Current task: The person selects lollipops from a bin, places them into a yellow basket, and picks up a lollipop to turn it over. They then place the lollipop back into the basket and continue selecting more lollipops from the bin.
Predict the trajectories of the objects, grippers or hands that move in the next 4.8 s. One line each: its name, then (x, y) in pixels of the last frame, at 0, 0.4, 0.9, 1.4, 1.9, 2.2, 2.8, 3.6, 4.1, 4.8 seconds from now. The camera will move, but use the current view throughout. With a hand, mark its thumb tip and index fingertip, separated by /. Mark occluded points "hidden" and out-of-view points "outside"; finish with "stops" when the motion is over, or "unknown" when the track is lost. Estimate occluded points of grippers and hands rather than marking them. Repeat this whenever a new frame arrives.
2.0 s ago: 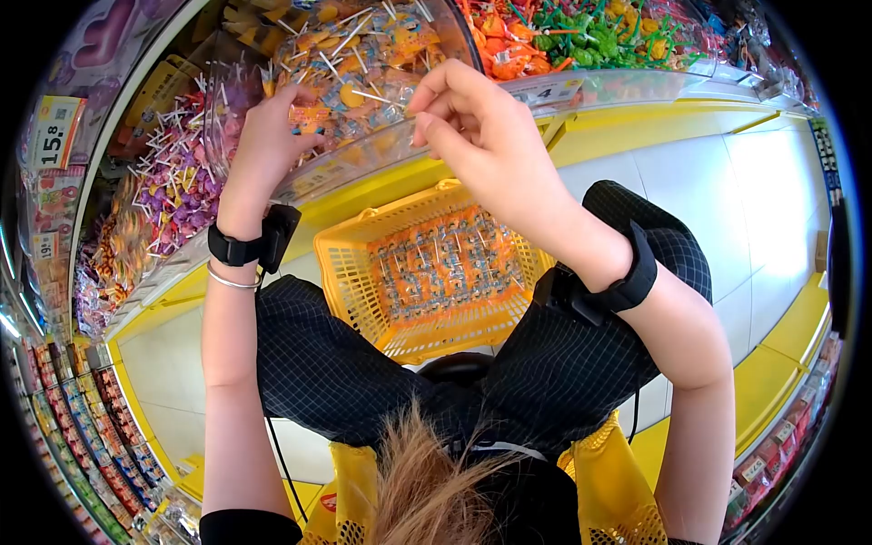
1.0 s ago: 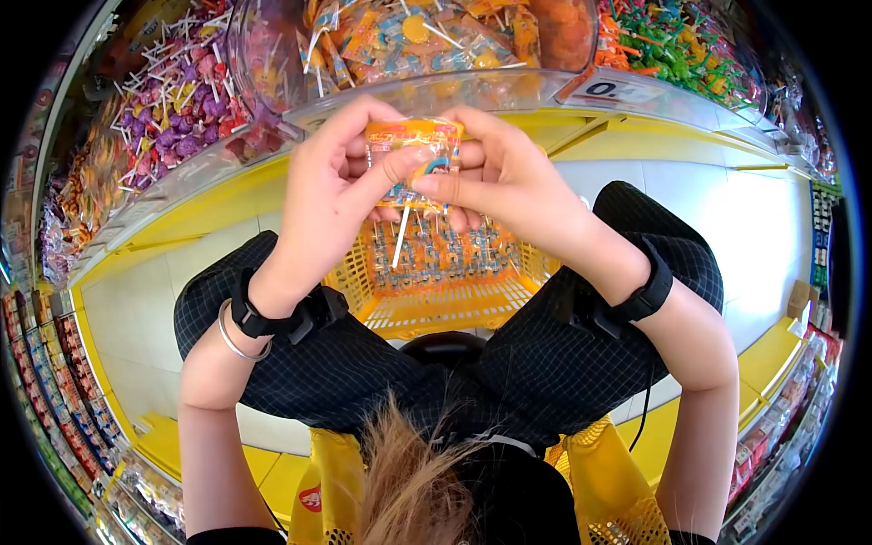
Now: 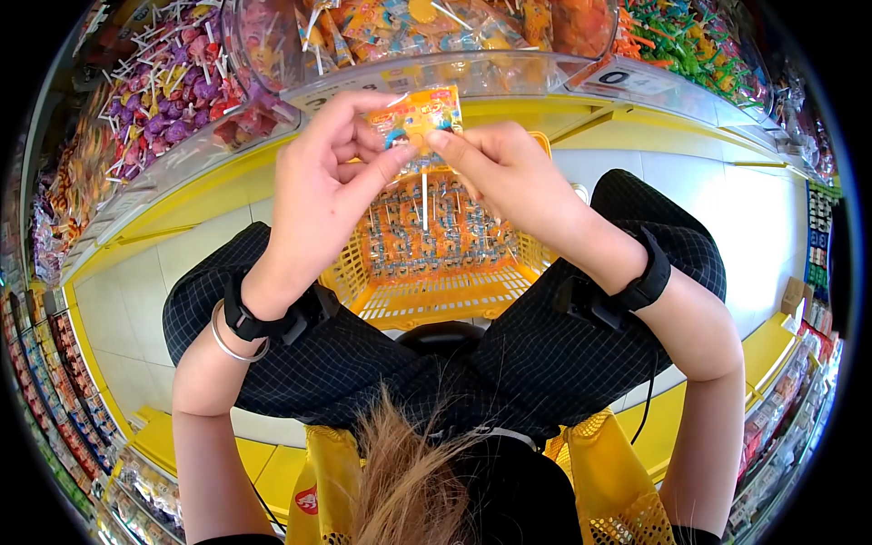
orange-and-blue wrapped lollipop: (420, 131) (413, 151) (407, 161) (407, 187) (426, 205) (420, 169) (416, 145) (426, 186) stops
left hand: (406, 144)/(398, 100) (390, 137)/(397, 125) (381, 138)/(384, 135) (406, 160)/(408, 136) (418, 173)/(413, 173) (395, 145)/(393, 146) (383, 135)/(379, 129) (413, 163)/(424, 146) (401, 190)/(412, 169) (406, 164)/(409, 152)
right hand: (431, 140)/(463, 185) (418, 153)/(410, 135) (406, 167)/(411, 159) (421, 187)/(444, 181) (444, 167)/(450, 156) (462, 117)/(477, 109) (426, 126)/(421, 137) (422, 176)/(423, 153) (409, 181)/(401, 178) (412, 179)/(414, 154)

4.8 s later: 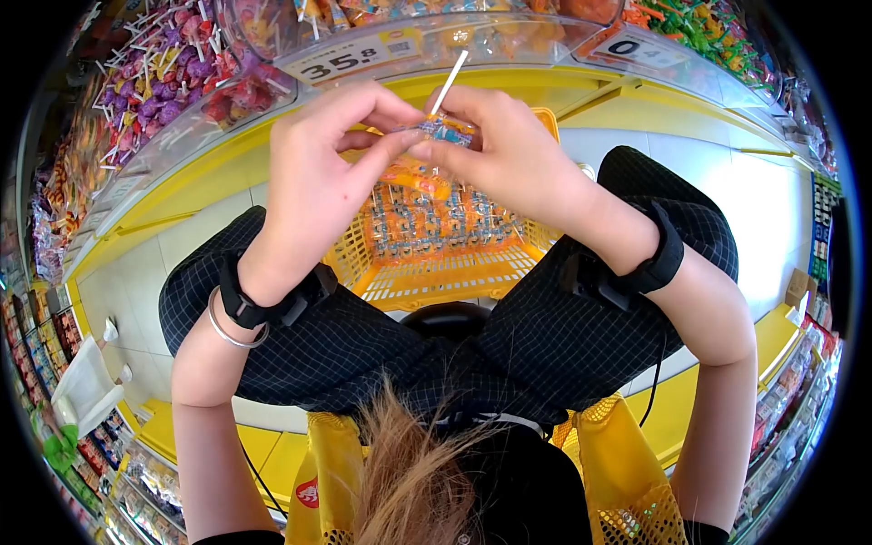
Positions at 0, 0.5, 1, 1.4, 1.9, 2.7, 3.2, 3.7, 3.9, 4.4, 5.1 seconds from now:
orange-and-blue wrapped lollipop: (424, 155) (416, 161) (421, 162) (417, 155) (418, 160) (418, 175) (415, 165) (421, 175) (424, 167) (427, 178) (428, 216)
left hand: (408, 129)/(411, 116) (390, 142)/(407, 110) (394, 160)/(416, 120) (380, 95)/(383, 73) (409, 138)/(411, 116) (395, 154)/(418, 127) (399, 124)/(400, 113) (402, 152)/(404, 141) (403, 148)/(406, 139) (416, 151)/(411, 138) (425, 199)/(420, 185)
right hand: (413, 145)/(416, 121) (408, 141)/(403, 149) (412, 147)/(400, 148) (413, 142)/(406, 138) (409, 157)/(429, 146) (409, 149)/(408, 159) (411, 150)/(413, 151) (410, 173)/(412, 166) (408, 170)/(409, 159) (422, 139)/(433, 121) unknown

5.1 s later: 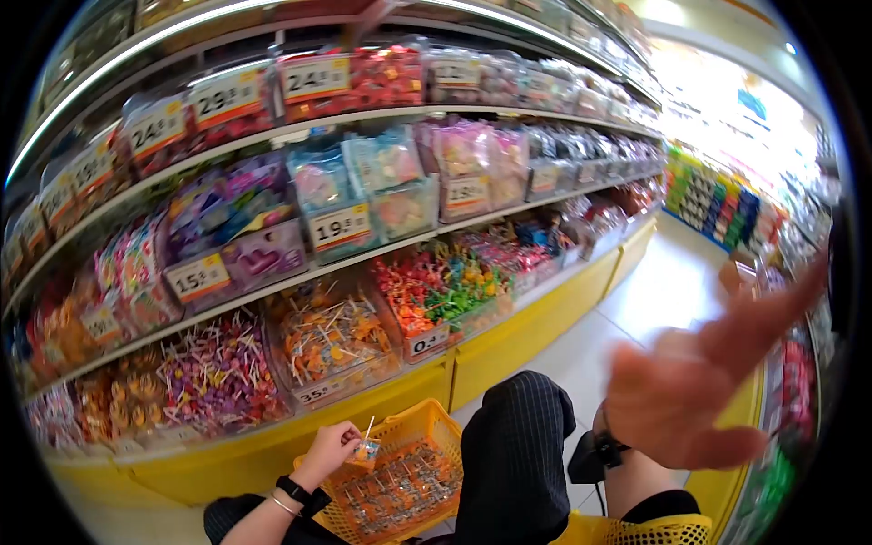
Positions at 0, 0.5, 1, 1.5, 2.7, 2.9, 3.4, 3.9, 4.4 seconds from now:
orange-and-blue wrapped lollipop: (365, 451) (358, 459) (355, 455) (356, 458) (379, 451) (393, 465) (394, 480) hidden hidden
left hand: (360, 443)/(357, 439) (353, 437)/(351, 433) (353, 440)/(350, 435) (348, 433)/(347, 429) (384, 460)/(375, 436) (392, 473)/(385, 452) (382, 504)/(372, 488) (354, 502)/(344, 480) (367, 504)/(349, 487)

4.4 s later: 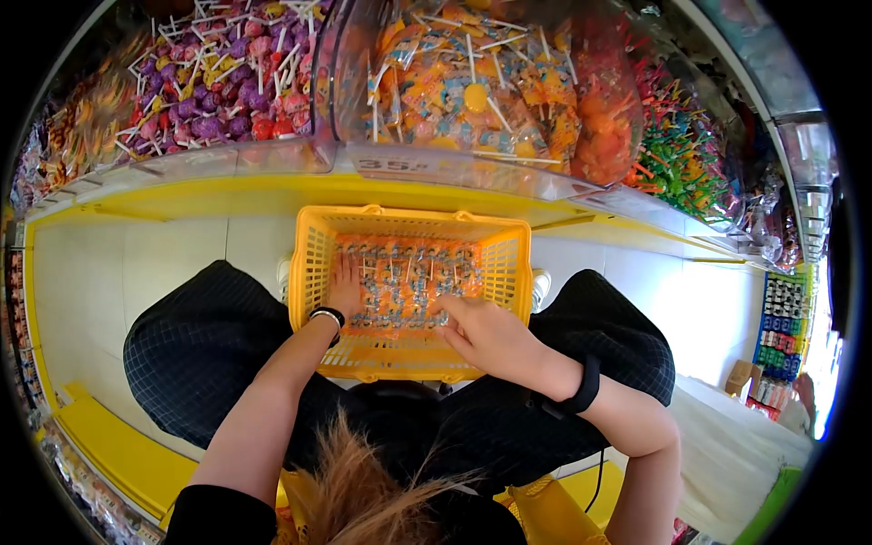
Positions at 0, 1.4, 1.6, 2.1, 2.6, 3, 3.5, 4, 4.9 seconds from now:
orange-and-blue wrapped lollipop: hidden (504, 122) (502, 87) (472, 228) (432, 267) (425, 287) (416, 277) (419, 271) (404, 286)
left hand: (358, 292)/(349, 259) (505, 122)/(495, 114) (490, 69)/(495, 61) (428, 252)/(460, 227) (410, 250)/(413, 233) (414, 263)/(413, 254) (400, 261)/(388, 248) (403, 273)/(395, 261) (376, 246)/(368, 245)
right hand: (442, 322)/(438, 304) (459, 305)/(460, 302) (462, 273)/(458, 272) (485, 228)/(469, 203) (441, 267)/(446, 228) (432, 270)/(440, 263) (418, 289)/(422, 247) (426, 288)/(429, 257) (419, 299)/(419, 275)

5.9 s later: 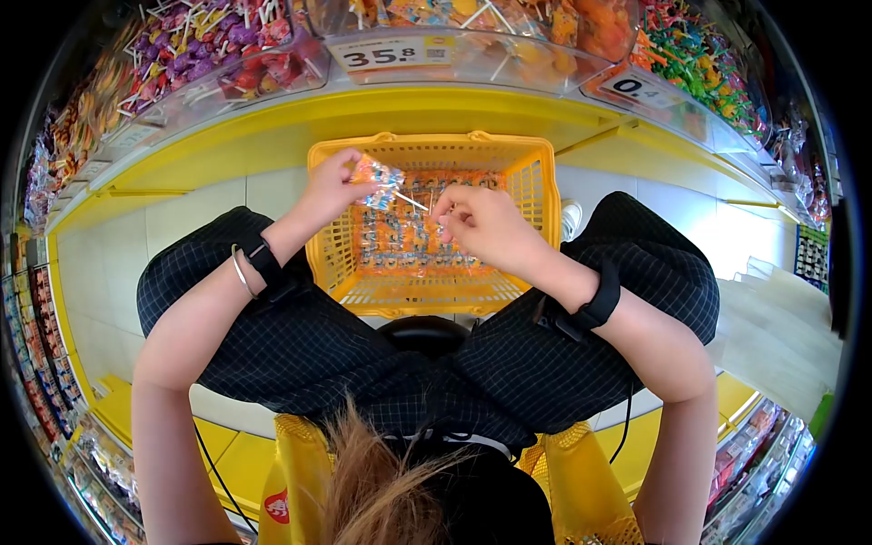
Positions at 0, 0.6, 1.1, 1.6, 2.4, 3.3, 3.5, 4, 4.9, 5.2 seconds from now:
orange-and-blue wrapped lollipop: (376, 181) (372, 205) (375, 204) (374, 206) (373, 204) hidden hidden hidden hidden hidden
orange-and-blue wrapped lollipop: hidden hidden hidden hidden hidden hidden hidden (501, 22) (449, 13) (449, 33)
left hand: (378, 185)/(370, 169) (378, 202)/(371, 198) (383, 198)/(374, 197) (385, 199)/(370, 192) (385, 200)/(373, 197) (425, 201)/(404, 184) (403, 206)/(391, 191) (403, 186)/(391, 171) (398, 41)/(401, 21) (418, 44)/(429, 24)
right hand: (446, 218)/(445, 218) (475, 186)/(473, 184) (480, 180)/(479, 178) (475, 182)/(474, 179) (479, 156)/(478, 154) outside outside (477, 38)/(481, 22) (538, 25)/(529, 36) (535, 59)/(522, 74)

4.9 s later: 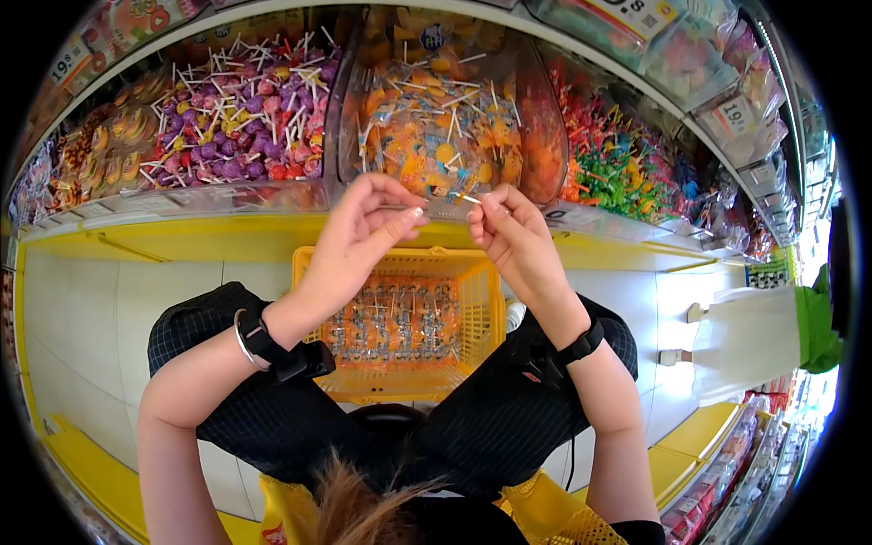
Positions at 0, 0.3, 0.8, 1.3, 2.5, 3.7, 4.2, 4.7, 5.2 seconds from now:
orange-and-blue wrapped lollipop: (436, 181) (436, 199) (453, 251) (448, 255) (442, 261) (439, 253) (423, 261) (438, 266) (443, 266)
left hand: (405, 206)/(405, 185) (417, 210)/(422, 189) (443, 251)/(443, 245) (436, 264)/(433, 239) (408, 250)/(403, 256) (420, 266)/(413, 242) (406, 263)/(403, 248) (415, 263)/(415, 250) (419, 248)/(417, 243)
right hand: (493, 193)/(486, 200) (488, 218)/(479, 227) (458, 254)/(461, 233) (453, 250)/(462, 234) (441, 267)/(447, 241) (439, 260)/(446, 236) (432, 280)/(437, 267) (435, 263)/(439, 245) (440, 261)/(441, 244)

